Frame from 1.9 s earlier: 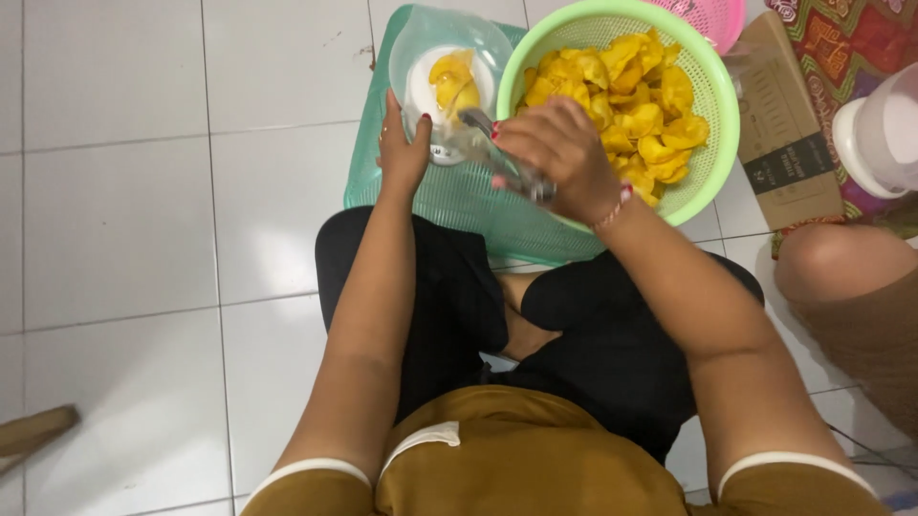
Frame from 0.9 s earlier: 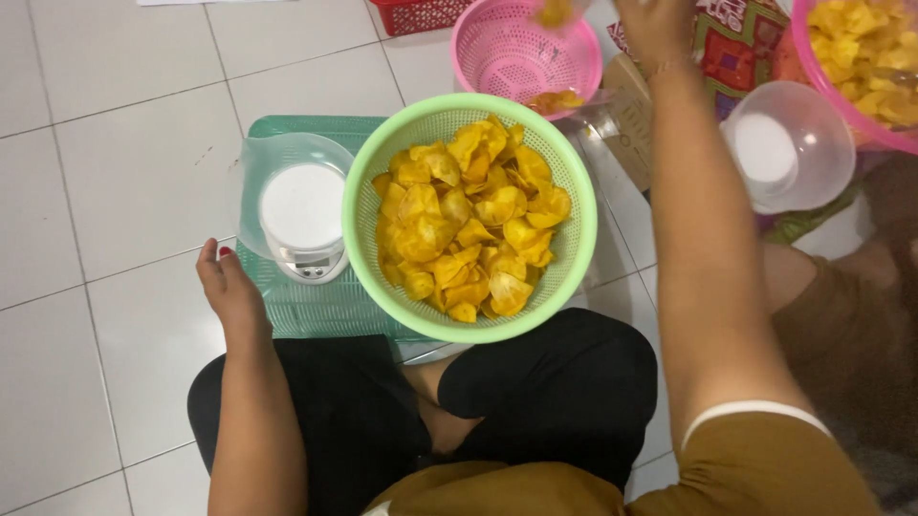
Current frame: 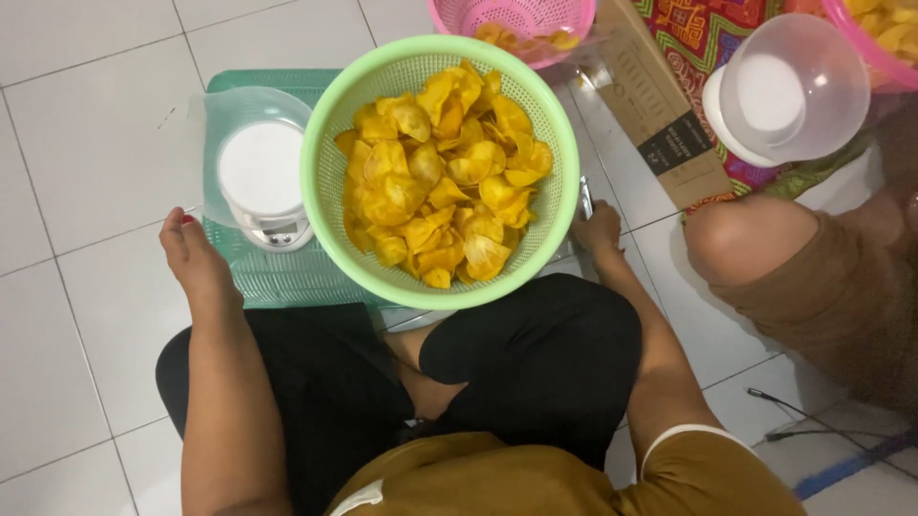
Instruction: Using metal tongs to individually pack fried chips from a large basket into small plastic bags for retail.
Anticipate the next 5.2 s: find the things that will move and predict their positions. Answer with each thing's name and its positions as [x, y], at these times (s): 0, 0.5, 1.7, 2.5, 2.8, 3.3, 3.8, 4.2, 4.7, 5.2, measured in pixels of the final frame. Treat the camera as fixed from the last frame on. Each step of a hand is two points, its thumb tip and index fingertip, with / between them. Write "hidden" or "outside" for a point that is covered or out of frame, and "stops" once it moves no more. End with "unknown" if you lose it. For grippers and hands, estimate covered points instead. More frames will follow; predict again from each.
metal tongs: [585, 198] [581, 204] [609, 249] [692, 211] [561, 282] [505, 273] [503, 255] [531, 225] [424, 277] [412, 275]
clear plastic bag: hidden hidden hidden [664, 179] [488, 214] [402, 262] [420, 299] [426, 361] [244, 285] [210, 337]
left hand: [187, 227]/[180, 208] [194, 225]/[187, 208] [186, 214]/[181, 206] [194, 212]/[173, 189] [361, 276]/[413, 232] [415, 305]/[405, 285] [396, 325]/[403, 318] [390, 354]/[407, 350] [338, 282]/[306, 241] [344, 292]/[352, 302]
right hand: [574, 211]/[588, 213] [568, 221]/[586, 223] [555, 224]/[564, 232] [648, 205]/[645, 200] [503, 292]/[508, 288] [458, 305]/[457, 298] [449, 305]/[443, 244] [462, 243]/[471, 207] [369, 303]/[367, 274] [359, 308]/[357, 262]

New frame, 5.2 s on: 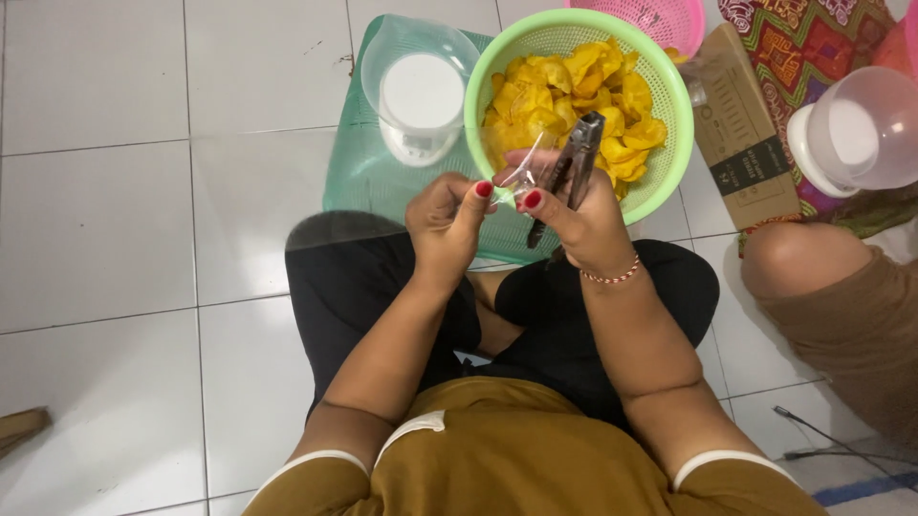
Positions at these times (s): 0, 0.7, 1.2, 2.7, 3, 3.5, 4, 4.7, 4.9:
metal tongs: [569, 172] [592, 170] [542, 214] [531, 216] [534, 209] [558, 205] [534, 214] [530, 217] [536, 211]
clear plastic bag: [380, 193] [510, 178] [481, 209] [495, 221] [484, 218] [492, 217] [466, 207] [428, 186] [421, 188]
left hand: [493, 185]/[491, 200] [422, 180]/[334, 155] [484, 212]/[476, 180] [500, 228]/[509, 218] [480, 211]/[489, 197] [523, 252]/[503, 223] [505, 242]/[506, 222] [479, 227]/[487, 205] [470, 220]/[474, 200]
right hand: [523, 187]/[515, 159] [550, 173]/[548, 165] [507, 213]/[502, 198] [505, 223]/[531, 235] [510, 228]/[507, 220] [510, 224]/[528, 223] [499, 235]/[506, 233] [498, 227]/[514, 229] [497, 220]/[516, 219]

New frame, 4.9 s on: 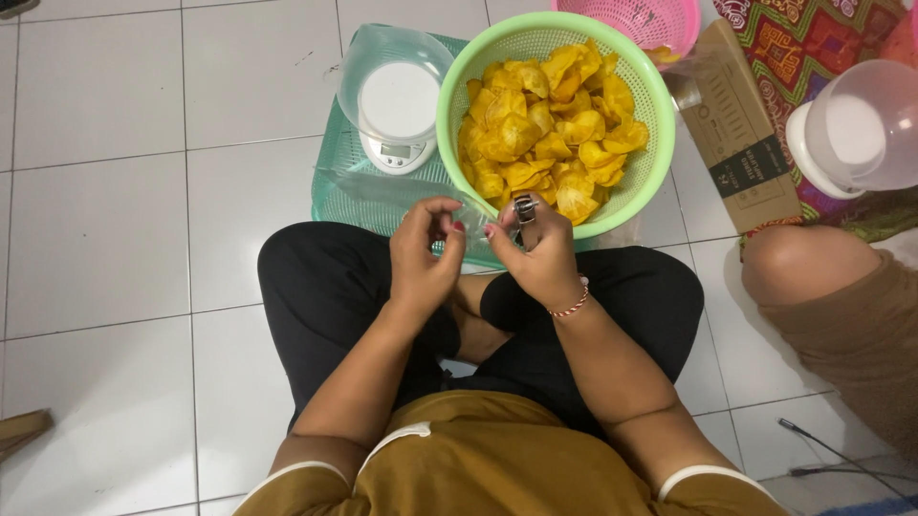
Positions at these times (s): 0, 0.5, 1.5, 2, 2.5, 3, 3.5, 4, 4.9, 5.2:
metal tongs: [524, 218] [524, 217] [527, 238] [496, 231] [523, 245] [517, 268] [511, 272] [505, 258] [593, 115] [586, 125]
clear plastic bag: [409, 196] [410, 257] [399, 188] [370, 256] [364, 273] [358, 237] [352, 209] [348, 212] [372, 224] [375, 217]
left hand: [458, 227]/[462, 208] [503, 258]/[520, 242] [464, 246]/[455, 205] [470, 265]/[416, 190] [462, 260]/[405, 205] [465, 270]/[420, 184] [432, 261]/[424, 184] [410, 221]/[388, 181] [386, 202]/[372, 160] [389, 206]/[376, 165]
right hand: [485, 228]/[504, 227] [493, 232]/[498, 215] [496, 237]/[501, 243] [451, 259]/[486, 239] [494, 251]/[474, 241] [523, 282]/[458, 225] [513, 279]/[446, 217] [497, 250]/[451, 220] [591, 102]/[608, 61] [567, 147]/[602, 84]

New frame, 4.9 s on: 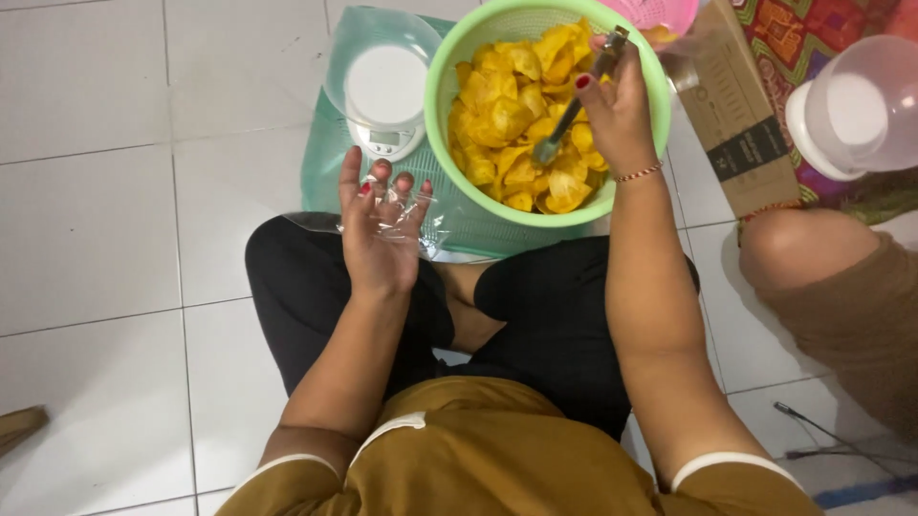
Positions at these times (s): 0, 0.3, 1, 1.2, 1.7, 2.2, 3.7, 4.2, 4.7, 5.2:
metal tongs: [581, 97] [575, 108] [628, 80] [616, 87] [631, 135] [517, 218] [510, 224] [511, 218] [542, 198] [509, 217]
clear plastic bag: [359, 215] [361, 208] [362, 216] [370, 213] [407, 185] [401, 188] [398, 167] [411, 181] [377, 168] [399, 178]
round yellow fried chip: hidden hidden hidden hidden [479, 175] [416, 177] [406, 163] [418, 173] [369, 154] [404, 163]
left hand: [372, 192]/[356, 149] [375, 196]/[360, 154] [373, 198]/[358, 158] [376, 195]/[368, 156] [383, 155]/[394, 135] [378, 150]/[397, 132] [430, 177]/[441, 135] [459, 209]/[446, 145] [412, 197]/[389, 125] [431, 217]/[437, 134]
right hand: [578, 83]/[594, 41] [556, 132]/[589, 65] [593, 101]/[623, 79] [582, 110]/[601, 97] [580, 166]/[604, 124] [471, 224]/[496, 201] [460, 220]/[489, 201] [463, 215]/[495, 199] [487, 214]/[524, 180] [463, 222]/[489, 197]

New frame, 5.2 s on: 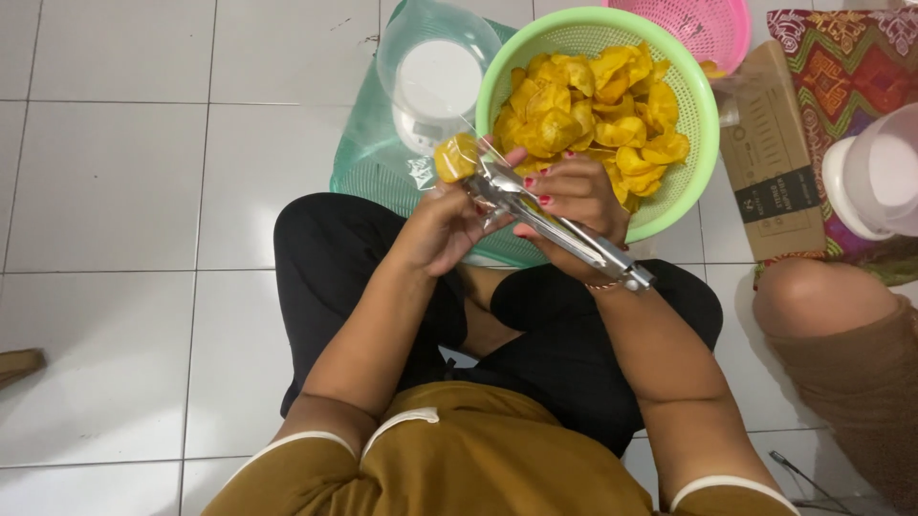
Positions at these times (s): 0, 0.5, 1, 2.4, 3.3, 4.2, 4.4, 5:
metal tongs: [556, 225] [551, 221] [555, 232] [699, 131] [575, 156] [759, 122] stops
clear plastic bag: [445, 172] [447, 182] [453, 186] [446, 183] [439, 187] [453, 194] [453, 194] [453, 202]
round yellow fried chip: [456, 158] [458, 163] [456, 164] [585, 143] hidden hidden hidden hidden
left hand: [472, 215]/[488, 135] [511, 226]/[529, 171] [442, 157]/[436, 117] [384, 145]/[410, 140] [386, 149]/[407, 144] [410, 165]/[427, 148] stops
right hand: [508, 224]/[539, 202] [503, 213]/[526, 197] [506, 225]/[535, 207] [633, 134]/[671, 114] [540, 174]/[545, 149] [711, 110]/[742, 102] [707, 113]/[741, 103] [709, 109]/[736, 107]

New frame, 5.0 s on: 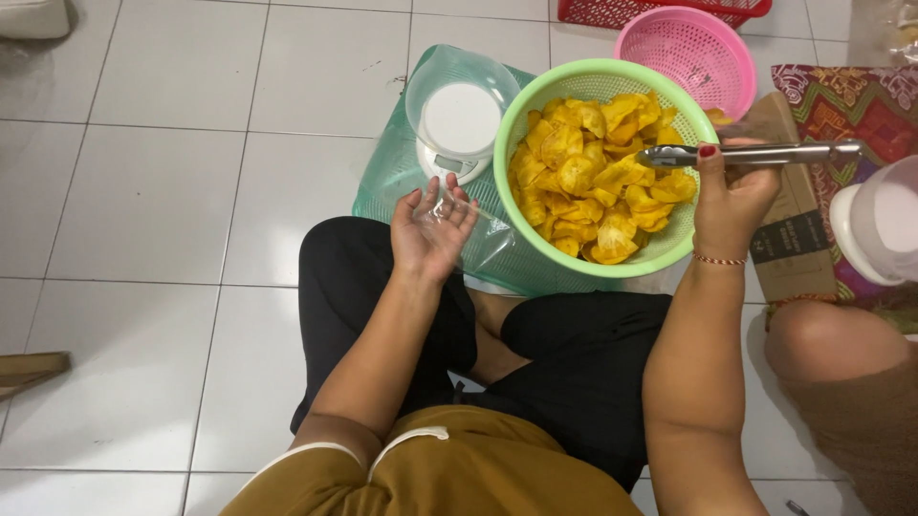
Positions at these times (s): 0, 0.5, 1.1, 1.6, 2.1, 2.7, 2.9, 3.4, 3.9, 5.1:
metal tongs: [749, 155] [754, 150] [670, 164] [627, 170] [658, 159] [720, 154] [732, 186] [575, 261] [551, 256] [601, 187]
clear plastic bag: [462, 226] [459, 228] [455, 226] [456, 227] [455, 228] [451, 229] [449, 220] [468, 219] [467, 208] [458, 206]
triangular yellow fried chip: hidden hidden hidden hidden hidden hidden [587, 192] [480, 216] [477, 196] [439, 191]
left hand: [418, 194]/[433, 180] [417, 191]/[433, 179] [413, 191]/[429, 179] [413, 191]/[428, 179] [414, 192]/[429, 177] [408, 193]/[423, 179] [407, 182]/[420, 169] [440, 175]/[457, 165] [454, 183]/[469, 167] [410, 173]/[429, 154]
right hand: [704, 144]/[729, 142] [703, 144]/[733, 138] [620, 178]/[643, 169] [593, 181]/[621, 166] [620, 170]/[644, 153] [666, 152]/[689, 139] [677, 197]/[705, 166] [523, 265]/[541, 244] [515, 254]/[530, 237] [586, 196]/[584, 184]

